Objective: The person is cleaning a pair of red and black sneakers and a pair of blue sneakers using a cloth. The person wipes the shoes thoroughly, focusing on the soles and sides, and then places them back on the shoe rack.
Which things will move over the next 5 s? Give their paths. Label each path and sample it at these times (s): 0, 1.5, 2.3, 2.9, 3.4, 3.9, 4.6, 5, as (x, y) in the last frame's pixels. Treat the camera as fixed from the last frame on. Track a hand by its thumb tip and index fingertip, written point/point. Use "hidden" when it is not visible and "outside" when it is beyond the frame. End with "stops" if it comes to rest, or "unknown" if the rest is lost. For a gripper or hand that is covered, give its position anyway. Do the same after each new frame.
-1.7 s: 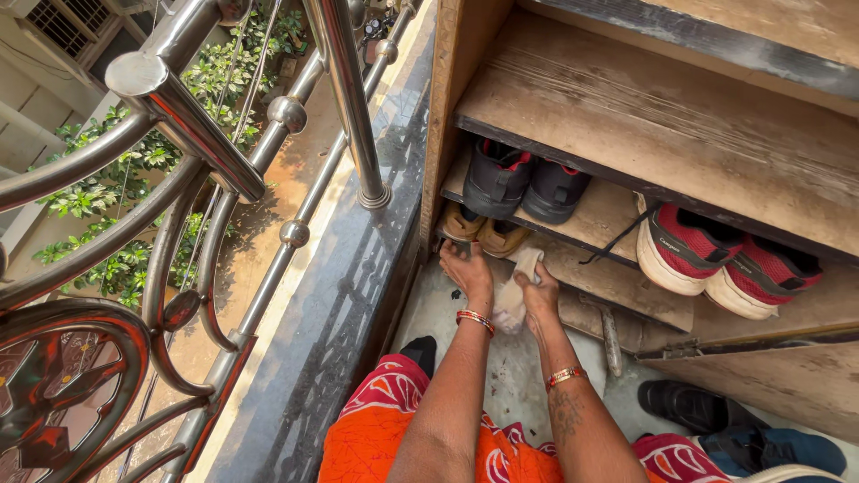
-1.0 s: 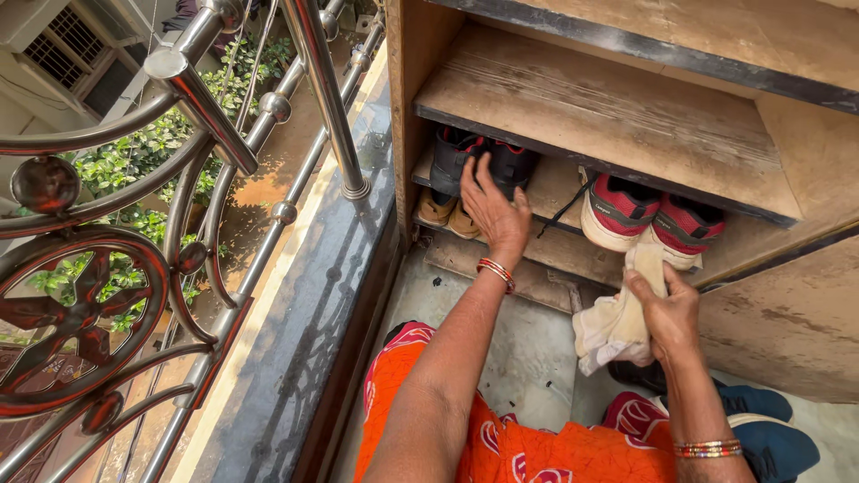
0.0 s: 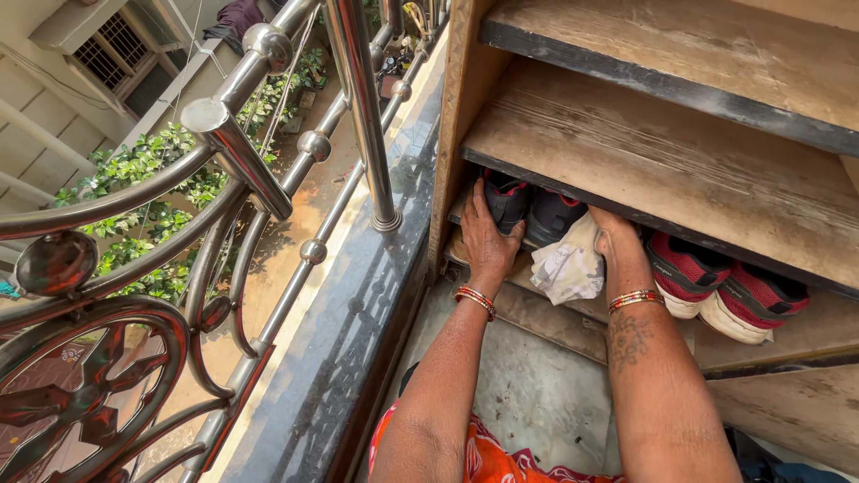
cream cleaning cloth: (570, 263) (736, 408) (701, 360) (702, 360) (699, 360) (721, 350) (697, 350) (674, 347)
red and black sneaker: (685, 275) (685, 275) (685, 275) (685, 275) (677, 280) (670, 275) (672, 266) (629, 254)
red and black sneaker: (754, 302) (754, 302) (729, 300) (732, 302) (728, 299) (731, 291) (724, 287) (684, 276)
left hand: (522, 225)/(477, 178) (625, 289)/(622, 251) (617, 263)/(613, 252) (621, 274)/(615, 258) (637, 246)/(631, 241) (722, 327)/(716, 290) (676, 290)/(650, 236) (639, 278)/(619, 232)
right hand: (575, 191)/(577, 190) (752, 359)/(775, 333) (716, 320)/(798, 324) (718, 322)/(794, 319) (717, 322)/(795, 321) (714, 323)/(782, 313) (702, 311)/(788, 302) (664, 308)/(730, 296)

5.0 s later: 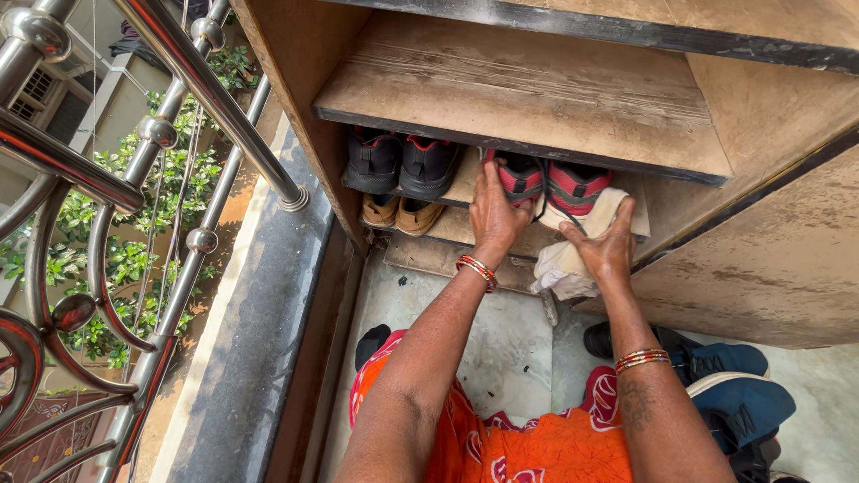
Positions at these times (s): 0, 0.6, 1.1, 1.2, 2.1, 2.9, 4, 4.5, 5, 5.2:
cream cleaning cloth: (574, 258) (554, 251) (552, 250) (550, 251) (555, 253) outside outside outside outside (836, 419)
red and black sneaker: (519, 180) (503, 175) stops
red and black sneaker: (576, 190) (560, 186) stops
blue sneaker with white sole: (741, 405) (741, 405) (741, 405) (741, 405) (741, 405) (741, 405) (741, 405) (727, 411) (696, 406) (637, 403)
left hand: (529, 200)/(500, 161) (513, 196)/(468, 148) (501, 180)/(465, 143) (482, 174)/(462, 143) (444, 176)/(431, 133) (582, 354)/(590, 339) (704, 440)/(676, 399) (681, 439)/(688, 430) (645, 407)/(641, 398) (625, 385)/(623, 365)
right hand: (560, 223)/(613, 198) (547, 221)/(593, 198) (547, 224)/(589, 198) (545, 223)/(587, 198) (549, 230)/(588, 197) outside outside outside outside outside

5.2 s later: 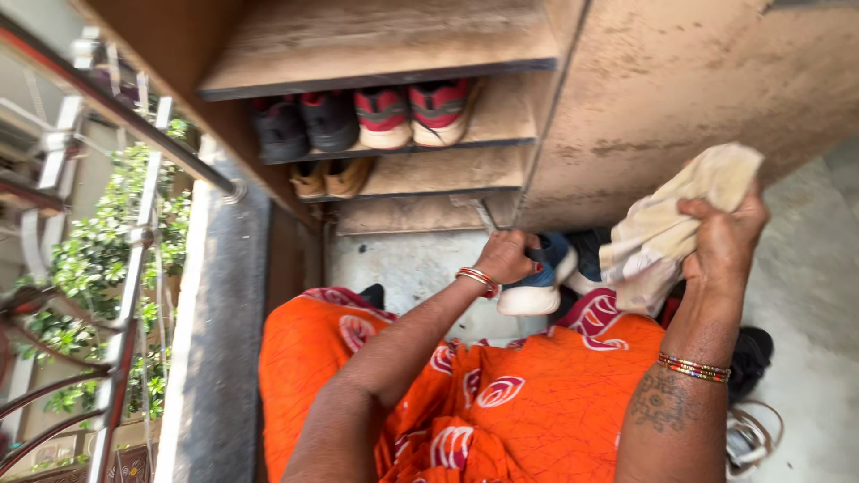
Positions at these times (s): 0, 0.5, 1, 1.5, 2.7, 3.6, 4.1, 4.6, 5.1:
cream cleaning cloth: (671, 228) (526, 254) (513, 229) (503, 218) (630, 301) (512, 255) (507, 254) (519, 167) (471, 239)
blue sneaker with white sole: (540, 271) (456, 229) (452, 214) (433, 226) (480, 221) (456, 78) (464, 90) (505, 101) (487, 84)
left hand: (541, 266)/(537, 251) (465, 203)/(465, 195) (479, 210)/(476, 199) (470, 196)/(465, 194) (561, 274)/(532, 278) (515, 205)/(425, 130) (482, 193)/(454, 137) (462, 170)/(468, 145) (443, 160)/(453, 139)
right hand: (681, 203)/(714, 154) (527, 217)/(535, 183) (515, 200)/(519, 167) (501, 245)/(499, 206) (651, 269)/(631, 232) (514, 227)/(545, 197) (517, 221)/(537, 193) (515, 182)/(519, 146) (494, 219)/(482, 205)

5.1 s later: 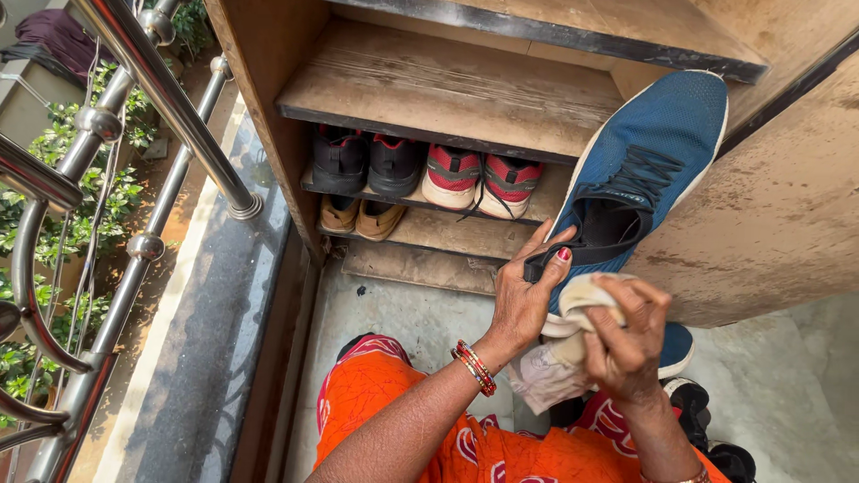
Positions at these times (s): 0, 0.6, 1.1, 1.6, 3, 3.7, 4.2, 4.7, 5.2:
cream cleaning cloth: (566, 338) (634, 291) (669, 288) (677, 275) (661, 264) (620, 283) (590, 318) (596, 309) (597, 309)
blue sneaker with white sole: (634, 190) (604, 197) (630, 197) (620, 190) (611, 164) (602, 185) (605, 185) (593, 197) (594, 198)
left hand: (564, 254)/(569, 231) (576, 263)/(528, 204) (621, 309)/(630, 193) (605, 300)/(614, 227) (606, 270)/(623, 243) (600, 274)/(604, 249) (596, 244)/(591, 249) (598, 247)/(593, 252) (598, 241)/(593, 246)
right hand: (596, 322)/(587, 305) (635, 287)/(652, 266) (672, 274)/(689, 257) (676, 267)/(704, 248) (635, 285)/(630, 277) (639, 275)/(630, 259) (607, 302)/(601, 300) (612, 281)/(613, 273) (613, 282)/(607, 276)

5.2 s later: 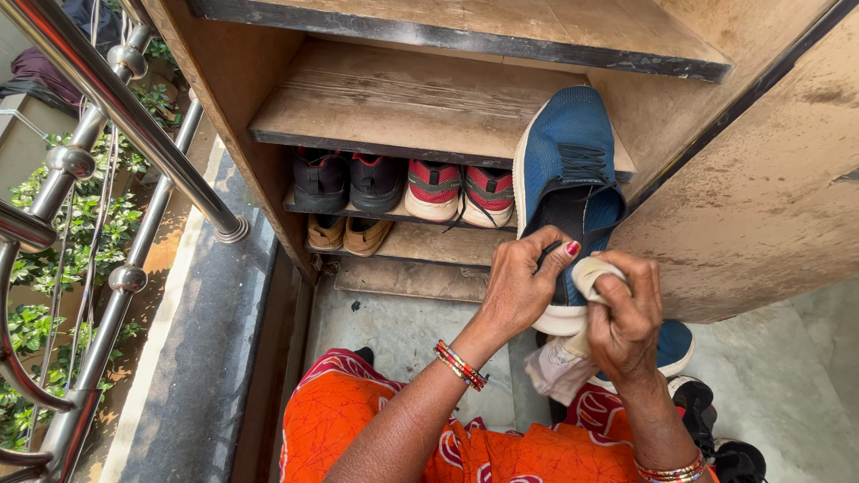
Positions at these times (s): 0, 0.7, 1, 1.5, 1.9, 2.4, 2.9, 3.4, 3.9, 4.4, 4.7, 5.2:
cream cleaning cloth: (580, 311) (580, 291) (582, 289) (579, 298) (577, 287) (576, 294) (594, 278) (681, 273) (651, 272) (626, 263) (604, 287) (616, 265)
blue sneaker with white sole: (569, 201) (561, 201) (565, 198) (567, 198) (569, 196) (566, 200) (558, 200) (608, 202) (580, 206) (599, 221) (585, 212) (587, 214)
left hand: (574, 245)/(571, 249) (552, 241)/(545, 254) (544, 234)/(542, 248) (539, 232)/(538, 249) (546, 235)/(543, 250) (559, 240)/(547, 255) (580, 292)/(567, 265) (592, 268)/(595, 246) (563, 247)/(566, 229) (603, 269)/(579, 253) (580, 240)/(571, 242) (582, 240)/(570, 253)
right hand: (595, 283)/(587, 278) (583, 278)/(576, 276) (589, 296)/(579, 299) (585, 306)/(575, 305) (582, 289)/(573, 279) (572, 289)/(571, 275) (587, 254)/(598, 232) (655, 282)/(674, 257) (644, 270)/(657, 248) (627, 271)/(620, 260) (620, 294)/(606, 292) (624, 269)/(612, 267)

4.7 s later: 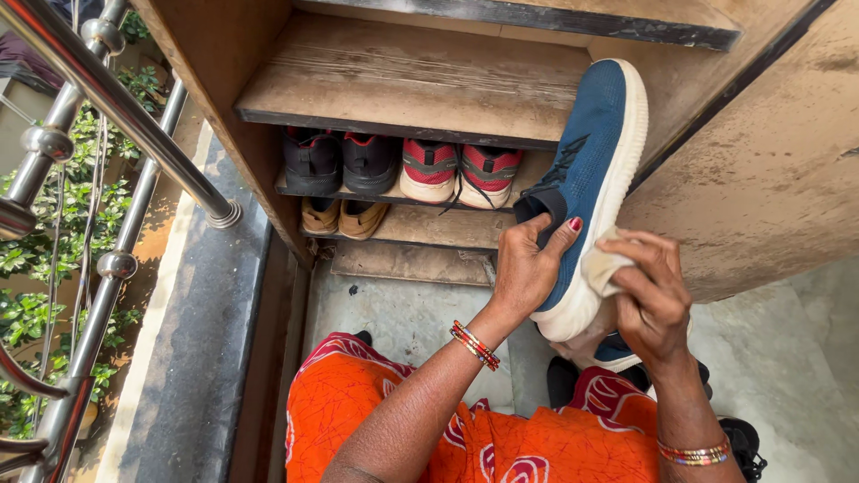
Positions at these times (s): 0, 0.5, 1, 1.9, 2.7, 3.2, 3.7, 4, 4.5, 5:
cream cleaning cloth: (604, 271) (617, 249) (586, 305) (609, 260) (591, 287) (593, 272) (575, 325) (699, 336) (706, 327) (733, 370)
blue sneaker with white sole: (587, 195) (589, 196) (586, 196) (589, 196) (575, 191) (582, 192) (573, 195) (625, 213) (632, 208) (646, 282)
left hand: (580, 223)/(571, 226) (583, 223)/(569, 237) (583, 221)/(575, 231) (581, 217)/(573, 217) (559, 201)/(563, 203) (567, 205)/(567, 206) (568, 203)/(576, 202) (643, 295)/(630, 249) (673, 260)/(661, 254) (731, 362)/(686, 284)
right hand: (621, 278)/(606, 276) (624, 253)/(612, 250) (611, 299)/(599, 296) (613, 268)/(600, 260) (597, 290)/(594, 293) (599, 262)/(595, 260) (550, 342)/(592, 329) (670, 336)/(768, 285) (705, 304)/(722, 291) (785, 361)/(772, 348)

